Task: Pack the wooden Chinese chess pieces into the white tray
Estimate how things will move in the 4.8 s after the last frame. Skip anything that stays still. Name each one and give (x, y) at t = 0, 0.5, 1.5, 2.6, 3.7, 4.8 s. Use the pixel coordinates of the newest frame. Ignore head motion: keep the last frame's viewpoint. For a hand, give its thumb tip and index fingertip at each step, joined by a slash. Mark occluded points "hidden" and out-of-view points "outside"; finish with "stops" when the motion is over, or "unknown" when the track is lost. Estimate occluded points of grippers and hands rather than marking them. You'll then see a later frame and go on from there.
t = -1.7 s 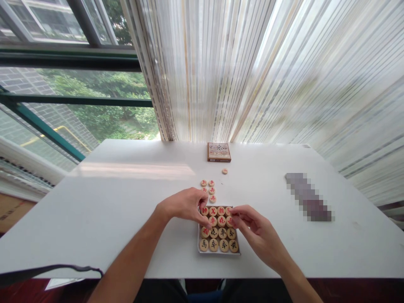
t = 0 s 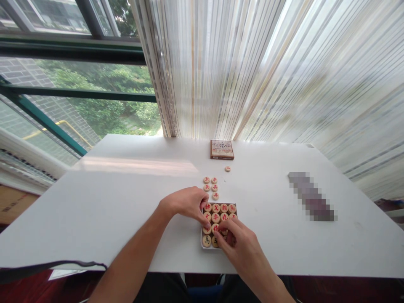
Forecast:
round wooden chess piece with red character: (214, 180) (214, 180) (214, 180) (214, 180) (224, 178) (221, 181)
left hand: (207, 228)/(199, 209) (208, 228)/(199, 209) (207, 181)/(211, 178) (212, 180)/(214, 180) (209, 178)/(212, 177) (221, 181)/(219, 179)
right hand: (219, 230)/(220, 235) (218, 232)/(213, 233) (230, 183)/(214, 181) (225, 184)/(218, 178) (223, 182)/(223, 179) (223, 186)/(224, 180)

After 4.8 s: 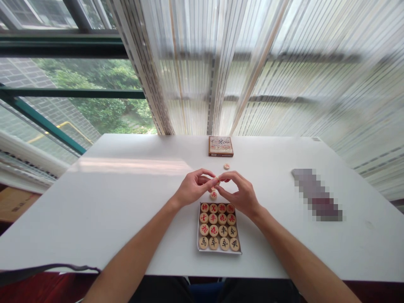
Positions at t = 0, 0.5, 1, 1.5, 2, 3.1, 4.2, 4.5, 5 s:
round wooden chess piece with red character: (217, 180) (218, 179) (217, 179) (217, 178) (217, 179) (220, 179) (226, 178) (233, 203) (226, 230)
left hand: (217, 181)/(215, 178) (217, 184)/(217, 176) (217, 184)/(216, 176) (217, 183)/(215, 177) (217, 184)/(216, 176) (215, 181)/(216, 179) (221, 208)/(218, 200) (222, 210)/(218, 201) (222, 212)/(218, 202)
right hand: (219, 185)/(220, 180) (220, 185)/(220, 176) (221, 185)/(217, 175) (220, 185)/(218, 177) (220, 184)/(216, 177) (220, 183)/(221, 178) (226, 179)/(226, 177) (238, 206)/(232, 202) (229, 234)/(229, 234)

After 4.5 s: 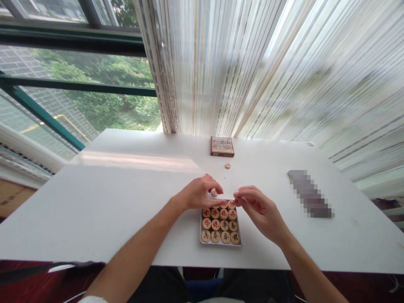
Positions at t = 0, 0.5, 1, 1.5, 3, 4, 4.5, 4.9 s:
round wooden chess piece with red character: (237, 199) (228, 224) (226, 225) stops
round wooden chess piece with red character: hidden hidden hidden hidden (207, 177) (206, 172) (213, 171) (220, 180)
left hand: (226, 206)/(222, 197) (225, 207)/(221, 198) (223, 200)/(219, 195) (222, 194)/(218, 195) (208, 178)/(213, 173) (208, 175)/(208, 170) (215, 175)/(215, 167) (222, 186)/(225, 177)
right hand: (242, 201)/(237, 196) (232, 227)/(232, 227) (229, 225)/(228, 228) (233, 235)/(227, 234) (231, 171)/(226, 168) (228, 179)/(221, 178) (228, 177)/(223, 172) (225, 182)/(226, 179)

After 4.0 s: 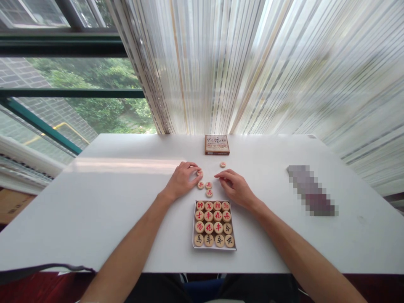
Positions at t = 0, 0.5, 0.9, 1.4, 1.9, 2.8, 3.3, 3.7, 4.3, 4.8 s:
round wooden chess piece with red character: (199, 173) (205, 172) (212, 181) (213, 179) (213, 180) (224, 173) (218, 180) (219, 181) (220, 182) (223, 184)
left hand: (201, 176)/(202, 170) (207, 176)/(208, 168) (214, 187)/(217, 177) (212, 184)/(215, 176) (213, 187)/(215, 178) (202, 175)/(203, 170) (203, 176)/(204, 175) (202, 175)/(204, 176) (200, 173)/(204, 177) (198, 180)/(205, 177)
right hand: (221, 179)/(215, 178) (220, 178)/(216, 172) (216, 183)/(218, 179) (217, 182)/(217, 178) (216, 185)/(217, 180) (225, 175)/(224, 167) (221, 178)/(217, 175) (220, 182)/(217, 174) (220, 181)/(217, 179) (226, 184)/(223, 179)

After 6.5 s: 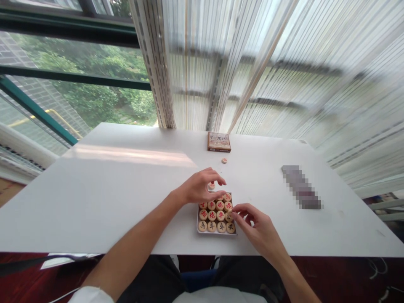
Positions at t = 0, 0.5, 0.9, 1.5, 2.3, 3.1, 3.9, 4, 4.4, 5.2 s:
round wooden chess piece with red character: (211, 178) (211, 178) (211, 178) (211, 178) (211, 178) (211, 177) (200, 162) (206, 164) (230, 189) (233, 192)
left hand: (225, 193)/(226, 187) (227, 211)/(232, 191) (224, 198)/(226, 183) (219, 187)/(221, 179) (217, 181)/(217, 177) (207, 177)/(214, 179) (202, 164)/(202, 162) (207, 167)/(207, 161) (233, 195)/(233, 187) (233, 197)/(234, 192)
right hand: (234, 213)/(233, 212) (231, 215)/(231, 218) (232, 217)/(230, 216) (223, 224)/(215, 219) (215, 224)/(207, 217) (241, 192)/(236, 190) (244, 190)/(239, 189) (244, 190)/(240, 187) (239, 195)/(241, 193) (237, 197)/(240, 194)

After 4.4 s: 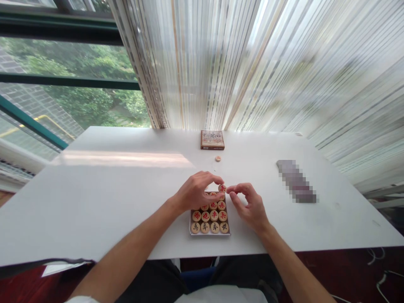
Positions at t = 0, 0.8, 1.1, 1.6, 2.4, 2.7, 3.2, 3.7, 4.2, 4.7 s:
round wooden chess piece with red character: (222, 189) (226, 191) (225, 191) (226, 191) (226, 192) (226, 190) (226, 190) (227, 191) (226, 191) (228, 196)

